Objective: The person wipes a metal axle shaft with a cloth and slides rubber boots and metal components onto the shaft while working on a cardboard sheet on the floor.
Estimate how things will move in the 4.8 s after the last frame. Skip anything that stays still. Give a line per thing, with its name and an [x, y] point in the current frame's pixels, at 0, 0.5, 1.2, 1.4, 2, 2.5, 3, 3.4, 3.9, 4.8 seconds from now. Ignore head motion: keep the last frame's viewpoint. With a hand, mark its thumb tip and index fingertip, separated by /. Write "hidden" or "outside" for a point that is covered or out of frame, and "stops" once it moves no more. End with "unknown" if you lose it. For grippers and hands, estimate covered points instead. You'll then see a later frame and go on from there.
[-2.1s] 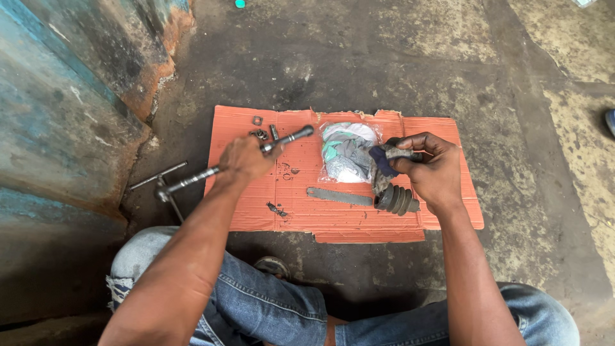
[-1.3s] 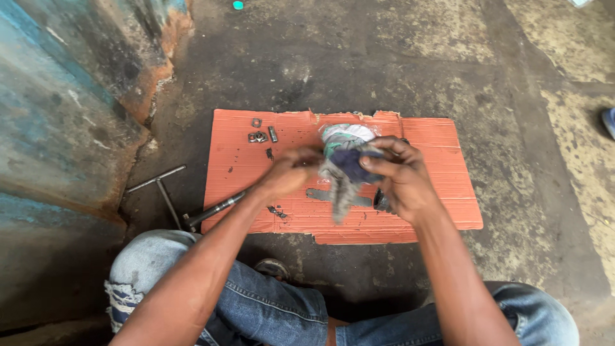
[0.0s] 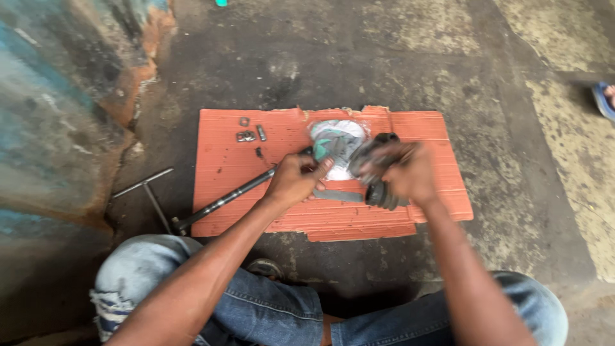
dirty grey rag: [373, 160] [438, 151] [397, 190] [392, 198] [399, 197] [401, 219] [281, 202] [256, 218] [234, 170] [186, 152]
ribbed rubber boot: [383, 195] [351, 172] [310, 141] [281, 143] [246, 146] [246, 149] [229, 147] [209, 139] [126, 110] [296, 192]
left hand: [330, 167]/[323, 180] [393, 193]/[408, 171] [284, 133]/[269, 124] [277, 126]/[265, 117] [264, 124]/[250, 122] [259, 124]/[246, 123] [250, 122]/[237, 122] [241, 114]/[227, 117] [136, 89]/[119, 105] [320, 190]/[293, 172]
right hand: [365, 163]/[367, 156] [439, 153]/[446, 143] [394, 198]/[397, 182] [391, 201]/[394, 194] [403, 203]/[397, 189] [405, 224]/[392, 208] [291, 207]/[277, 193] [273, 218]/[259, 219] [231, 177]/[240, 152] [370, 142]/[358, 132]

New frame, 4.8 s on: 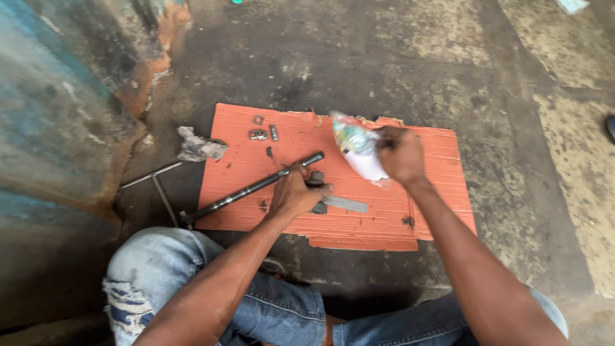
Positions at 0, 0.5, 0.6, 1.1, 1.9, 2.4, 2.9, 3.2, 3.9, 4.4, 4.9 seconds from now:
ribbed rubber boot: [318, 192] hidden hidden hidden [375, 207] stops
clear plastic bag of cloths: [360, 149] [359, 180] [357, 189] [380, 177] [340, 170] [301, 139] [310, 159] [334, 162] [333, 159] [330, 161] [343, 157]
left hand: [333, 191]/[307, 172] [352, 172]/[343, 154] [362, 178]/[359, 159] [396, 162]/[391, 155] [335, 141]/[333, 136] [286, 107]/[282, 107] [293, 128]/[290, 130] [314, 130]/[310, 129] [301, 131]/[311, 131] [299, 132]/[310, 137] [352, 164]/[327, 131]
right hand: [386, 146]/[373, 135] [401, 147]/[367, 147] [380, 154]/[368, 157] [393, 144]/[382, 154] [338, 181]/[332, 181] [328, 232]/[320, 233] [434, 125]/[432, 116] [357, 198]/[351, 182] [341, 202]/[349, 194] [348, 194]/[352, 194] [367, 171]/[362, 167]

